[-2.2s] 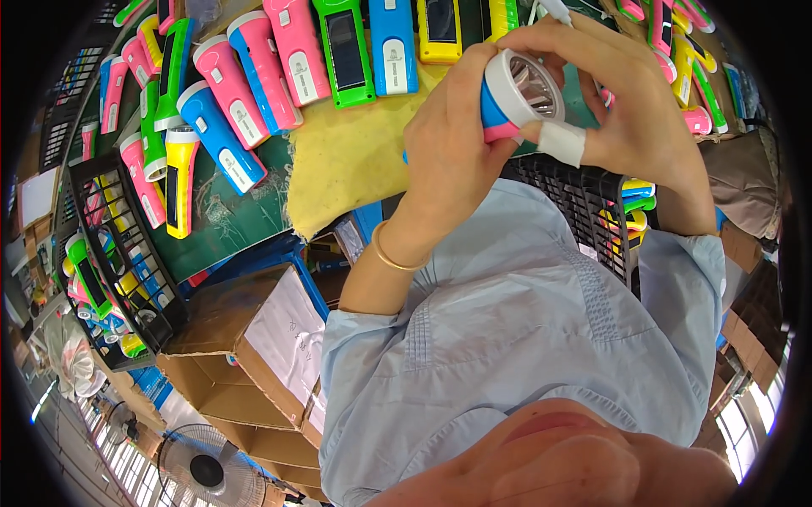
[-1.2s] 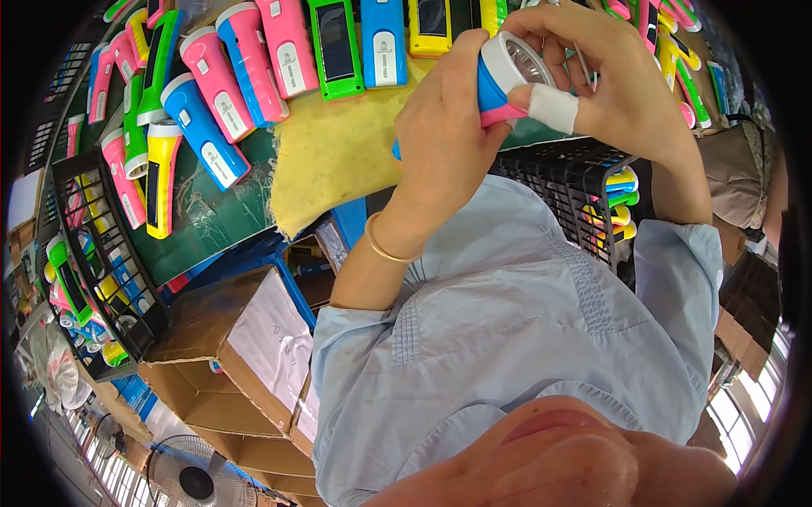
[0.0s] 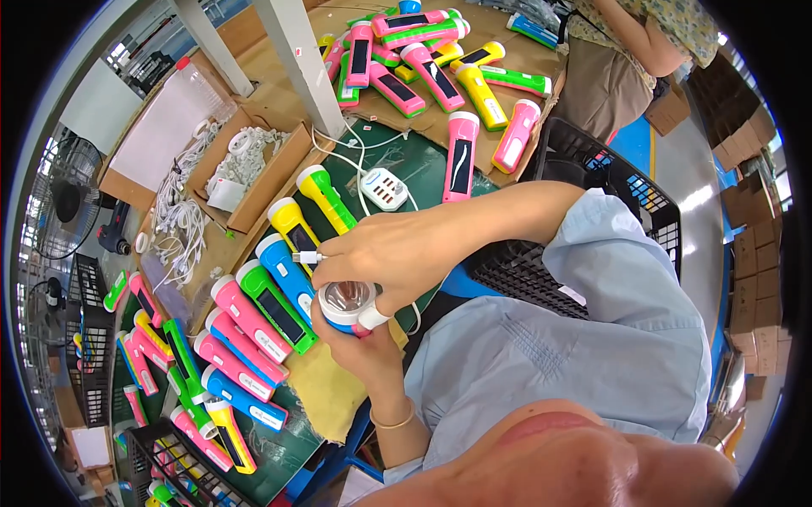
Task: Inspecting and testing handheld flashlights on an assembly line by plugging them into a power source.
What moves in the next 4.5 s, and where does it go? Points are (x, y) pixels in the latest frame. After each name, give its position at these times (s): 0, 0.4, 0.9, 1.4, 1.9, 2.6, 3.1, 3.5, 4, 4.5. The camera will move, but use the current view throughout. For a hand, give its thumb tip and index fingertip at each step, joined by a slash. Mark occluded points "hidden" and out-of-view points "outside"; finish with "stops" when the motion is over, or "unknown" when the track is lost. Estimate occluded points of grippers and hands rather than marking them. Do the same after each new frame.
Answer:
pink and blue flashlight: (348, 311) (347, 310) (350, 315) (361, 307) (361, 316) (368, 314) (367, 314) (362, 320) (359, 319) (357, 325)
white USB charging cable: (308, 257) (313, 249) (321, 252) (330, 232) (327, 243) (329, 240) (331, 236) (317, 262) (318, 259) (312, 272)
left hand: (375, 299)/(320, 293) (378, 298)/(324, 291) (383, 303)/(329, 296) (390, 292)/(329, 281) (391, 303)/(328, 291) (400, 299)/(331, 290) (403, 295)/(331, 289) (390, 298)/(331, 292) stops
right hand: (368, 322)/(346, 288) (365, 316)/(350, 271) (372, 317)/(363, 283) (381, 310)/(335, 269) (386, 307)/(340, 283) (393, 305)/(330, 281) (386, 321)/(346, 274) (369, 338)/(332, 286) (369, 338)/(332, 287) (365, 345)/(315, 290)

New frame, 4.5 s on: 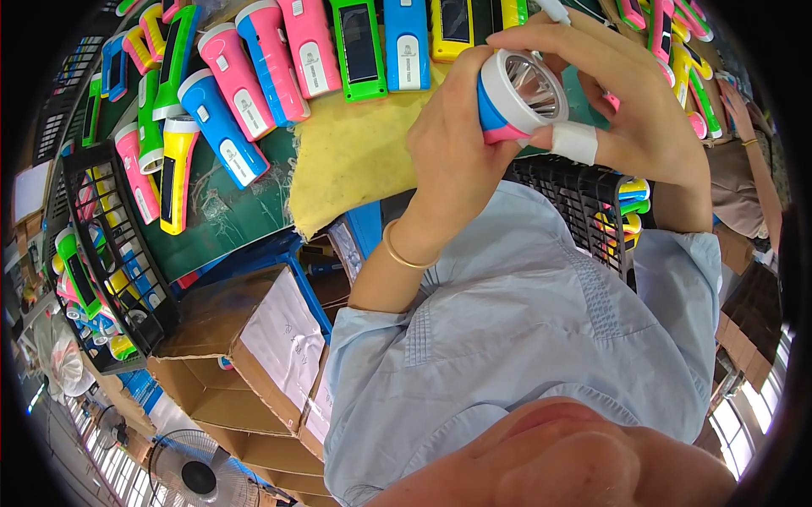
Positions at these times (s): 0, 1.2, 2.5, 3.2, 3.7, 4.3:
pink and blue flashlight: (499, 110) (503, 109) (458, 147) (456, 144) (458, 133) (463, 132)
white USB charging cable: (553, 10) (554, 15) (536, 151) (540, 150) (549, 141) (551, 134)
left hand: (522, 116)/(487, 51) (525, 120)/(488, 46) (478, 171)/(474, 145) (454, 167)/(474, 139) (481, 160)/(472, 128) (483, 151)/(477, 121)
right hand: (522, 142)/(514, 28) (536, 138)/(502, 38) (468, 183)/(463, 83) (483, 191)/(449, 93) (486, 172)/(438, 72) (500, 172)/(454, 81)

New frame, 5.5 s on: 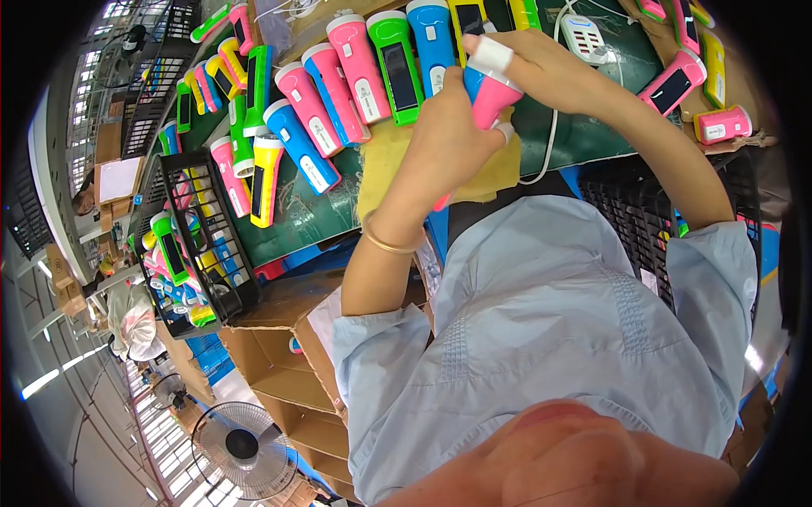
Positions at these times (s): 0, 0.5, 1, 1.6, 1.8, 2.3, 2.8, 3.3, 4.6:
pink and blue flashlight: (478, 117) (492, 137) (504, 137) (478, 108) (495, 127) (507, 156) (514, 174) (496, 170) (498, 102)
white USB charging cable: (548, 155) (547, 159) (547, 152) (548, 160) (547, 157) (551, 134) (550, 46) (546, 148) (546, 155)
left hand: (500, 132)/(469, 94) (509, 141)/(475, 101) (527, 136)/(516, 109) (443, 65)/(480, 63) (470, 80)/(497, 81) (537, 149)/(513, 126) (553, 169)/(540, 151) (533, 165)/(514, 147) (470, 60)/(492, 62)
right hand: (478, 52)/(500, 68) (480, 68)/(502, 77) (488, 39)/(486, 58) (562, 111)/(539, 90) (560, 90)/(533, 70) (470, 91)/(490, 92) (501, 95)/(493, 107) (483, 105)/(487, 108) (547, 114)/(533, 107)

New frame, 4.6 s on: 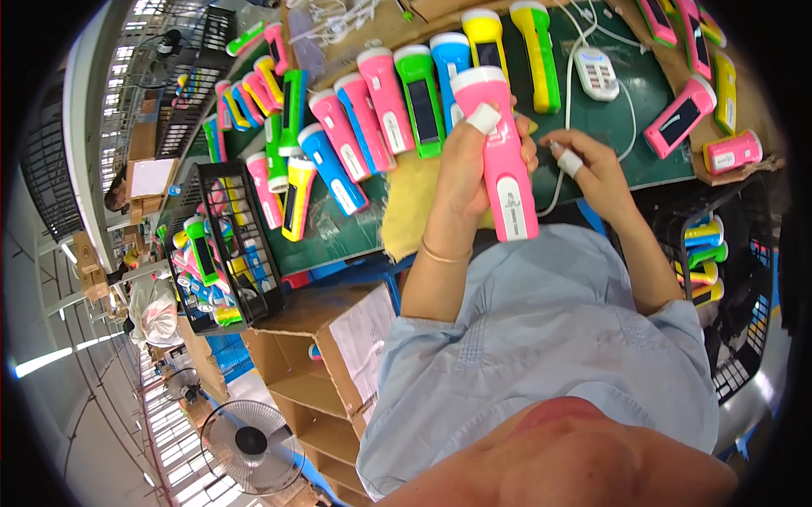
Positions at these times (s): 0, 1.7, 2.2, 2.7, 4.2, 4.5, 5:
pink and blue flashlight: (501, 155) (723, 252) (718, 262) (711, 274) stops
white USB charging cable: (557, 190) (574, 138) (574, 138) (574, 138) (569, 137) (558, 198) (561, 197)
pink and yellow flashlight: hidden hidden hidden (240, 73) (484, 157) (481, 169) (447, 166)
left hand: (487, 103)/(508, 103) (635, 206)/(645, 156) (274, 98)/(263, 100) (237, 79)/(243, 81) (468, 116)/(493, 108) (488, 137)/(486, 129) (459, 113)/(372, 94)
right hand: (559, 151)/(547, 144) (719, 254)/(709, 247) (684, 242)/(684, 255) (549, 237)/(542, 232) (539, 181)/(536, 162) (557, 162)/(552, 152) (548, 140)/(539, 133)

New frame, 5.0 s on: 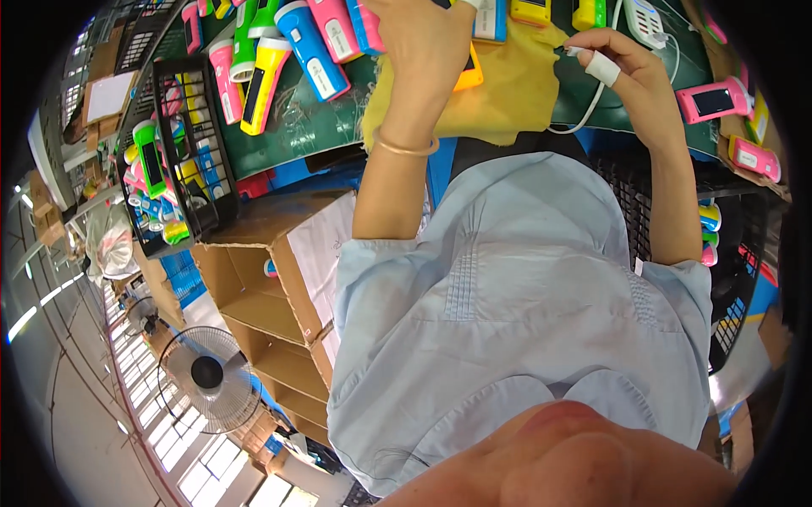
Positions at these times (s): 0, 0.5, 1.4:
white USB charging cable: (584, 119) (580, 123) (605, 92)
pink and yellow flashlight: (459, 51) (501, 52) (454, 19)
left hand: outside outside/(510, 8) outside
right hand: (584, 55)/(573, 46) (540, 72)/(535, 62) (546, 171)/(534, 145)

